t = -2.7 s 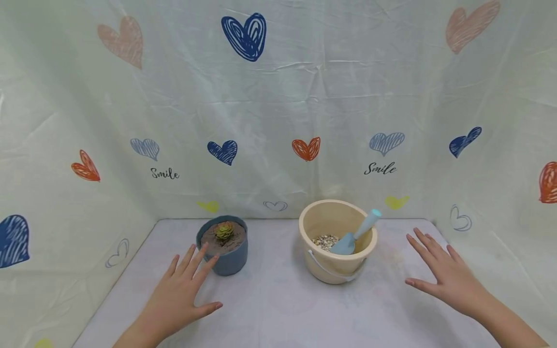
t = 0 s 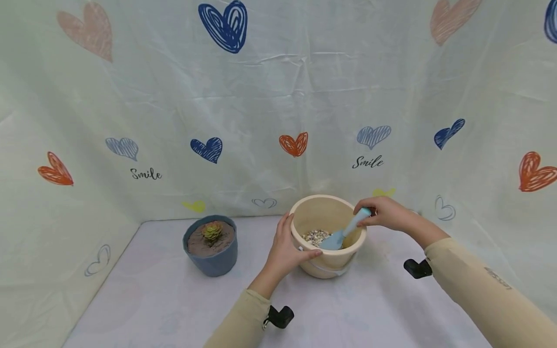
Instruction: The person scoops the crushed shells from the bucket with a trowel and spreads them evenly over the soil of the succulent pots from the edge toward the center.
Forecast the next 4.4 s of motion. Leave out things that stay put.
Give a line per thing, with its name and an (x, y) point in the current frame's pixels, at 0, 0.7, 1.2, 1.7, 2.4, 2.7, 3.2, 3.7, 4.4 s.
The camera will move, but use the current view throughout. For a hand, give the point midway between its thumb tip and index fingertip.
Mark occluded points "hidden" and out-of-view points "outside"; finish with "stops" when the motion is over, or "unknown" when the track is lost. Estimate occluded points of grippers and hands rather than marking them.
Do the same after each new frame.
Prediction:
light blue plastic trowel: (344, 233) (346, 223) (344, 226) (337, 228) (330, 230) (329, 230) (327, 233) (327, 234) (333, 230)
right hand: (356, 222) (355, 218) (351, 220) (344, 223) (337, 224) (337, 225) (333, 228) (336, 227) (346, 223)

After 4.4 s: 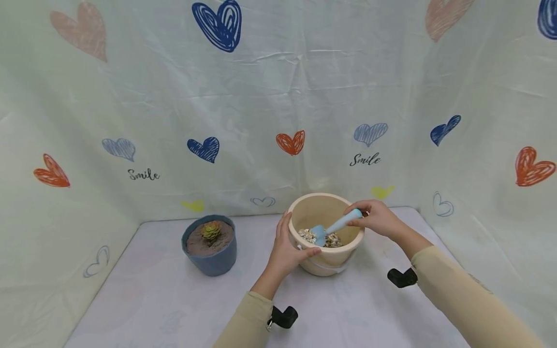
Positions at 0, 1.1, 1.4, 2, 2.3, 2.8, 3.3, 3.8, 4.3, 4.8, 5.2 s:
light blue plastic trowel: (332, 228) (338, 225) (341, 224) (343, 219) (334, 217) (312, 220) (282, 221) (252, 223) (230, 225) (224, 226) (222, 228)
right hand: (344, 221) (359, 219) (365, 218) (369, 214) (360, 212) (338, 212) (306, 212) (275, 214) (250, 214) (240, 216) (237, 218)

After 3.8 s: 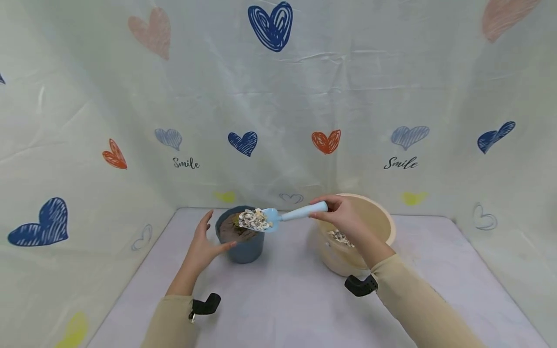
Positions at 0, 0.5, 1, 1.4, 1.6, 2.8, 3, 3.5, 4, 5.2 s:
light blue plastic trowel: (285, 217) (263, 216) (256, 217) (255, 219) (253, 220) (250, 217) stops
right hand: (307, 210) (282, 208) (272, 209) (269, 211) (267, 211) (261, 207) (260, 206) (256, 204) (255, 203) (260, 206)

